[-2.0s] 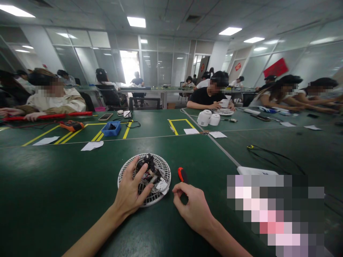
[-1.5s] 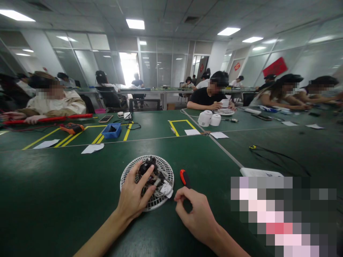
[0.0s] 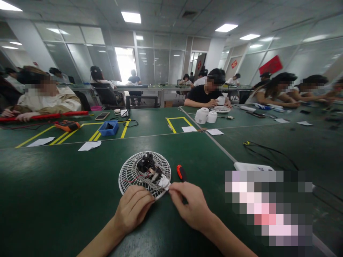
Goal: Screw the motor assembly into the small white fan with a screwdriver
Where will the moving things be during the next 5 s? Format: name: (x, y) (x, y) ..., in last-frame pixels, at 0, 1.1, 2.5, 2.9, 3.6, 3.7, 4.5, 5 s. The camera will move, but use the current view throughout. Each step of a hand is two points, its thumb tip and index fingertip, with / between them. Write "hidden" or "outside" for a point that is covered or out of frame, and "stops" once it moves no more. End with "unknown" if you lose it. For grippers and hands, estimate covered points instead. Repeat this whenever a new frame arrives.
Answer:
red and black screwdriver: (182, 176) (180, 182) (179, 179) (177, 178) (179, 204) (179, 201) (190, 187) (188, 186)
left hand: (150, 199)/(153, 198) (141, 192)/(145, 193) (141, 192)/(143, 191) (138, 190)/(141, 187) (135, 193)/(141, 191) (135, 191)/(141, 188) (147, 179)/(150, 168) (148, 179)/(150, 169)
right hand: (173, 188)/(169, 188) (187, 181)/(187, 163) (185, 176)/(190, 170) (193, 169)/(190, 171) (190, 225)/(180, 207) (187, 219)/(179, 205) (190, 194)/(192, 191) (188, 192)/(192, 190)

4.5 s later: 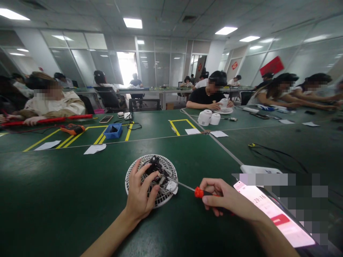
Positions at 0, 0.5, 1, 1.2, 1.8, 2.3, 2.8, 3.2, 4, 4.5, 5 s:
left hand: (155, 183)/(157, 172) (155, 183)/(157, 173) (154, 183)/(155, 172) (154, 182)/(155, 171) (155, 181)/(155, 170) (151, 177)/(155, 168) (151, 175)/(155, 166) (153, 177)/(155, 171) (155, 175)/(158, 171) (155, 178)/(159, 175) (156, 184)/(159, 178)
right hand: (199, 199)/(201, 196) (197, 196)/(200, 194) (196, 197)/(200, 195) (195, 197)/(199, 196) (195, 197)/(200, 195) (195, 196)/(200, 194) (196, 196)/(200, 194) (192, 196)/(197, 195) (195, 190)/(198, 191) (197, 193)/(202, 191) (199, 190)/(205, 191)

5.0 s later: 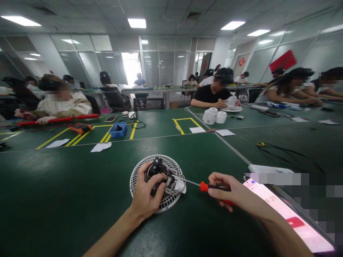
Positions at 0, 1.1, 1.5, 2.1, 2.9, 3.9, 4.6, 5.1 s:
left hand: (160, 183)/(164, 177) (161, 186)/(165, 176) (165, 190)/(165, 176) stops

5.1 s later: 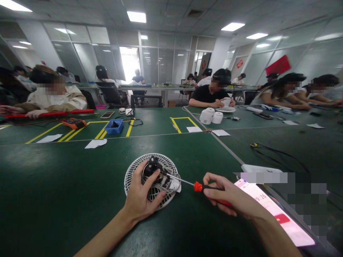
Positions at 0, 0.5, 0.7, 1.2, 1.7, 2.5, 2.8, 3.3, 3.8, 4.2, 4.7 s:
right hand: (201, 190)/(206, 187) (201, 195)/(205, 188) (200, 198)/(205, 189) (200, 184)/(208, 196) (199, 196)/(204, 188) (198, 193)/(205, 191) (199, 187)/(204, 191) (204, 178)/(203, 178) (202, 175)/(198, 182) (202, 185)/(202, 176) (202, 178)/(199, 177)

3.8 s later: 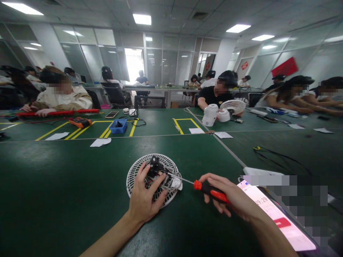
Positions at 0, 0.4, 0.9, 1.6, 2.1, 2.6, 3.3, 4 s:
left hand: (162, 188)/(163, 175) (162, 188)/(163, 175) (162, 188)/(163, 175) (162, 189)/(163, 175) (161, 188)/(164, 175) (162, 188)/(165, 175) (161, 188)/(162, 175) (157, 174)/(157, 168)
right hand: (203, 176)/(199, 182) (204, 185)/(203, 177) (204, 179)/(201, 178) (205, 178)/(203, 177) (204, 175)/(200, 180) (204, 186)/(201, 180) (203, 176)/(198, 180) (200, 182)/(199, 181)

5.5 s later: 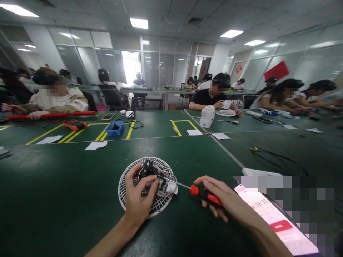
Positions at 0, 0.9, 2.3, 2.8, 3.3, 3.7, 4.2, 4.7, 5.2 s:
left hand: (154, 181)/(154, 177) (154, 182)/(159, 173) (155, 180)/(158, 173) (154, 179)/(156, 173) (154, 178)/(150, 178) (148, 176)/(149, 174) (152, 179)/(155, 170) stops
right hand: (200, 181)/(194, 183) (197, 182)/(193, 186) (198, 185)/(196, 182) (198, 192)/(199, 181) (201, 188)/(195, 176) (201, 189)/(199, 177) (203, 179)/(196, 179) (202, 192)/(202, 181) (200, 192)/(200, 186)

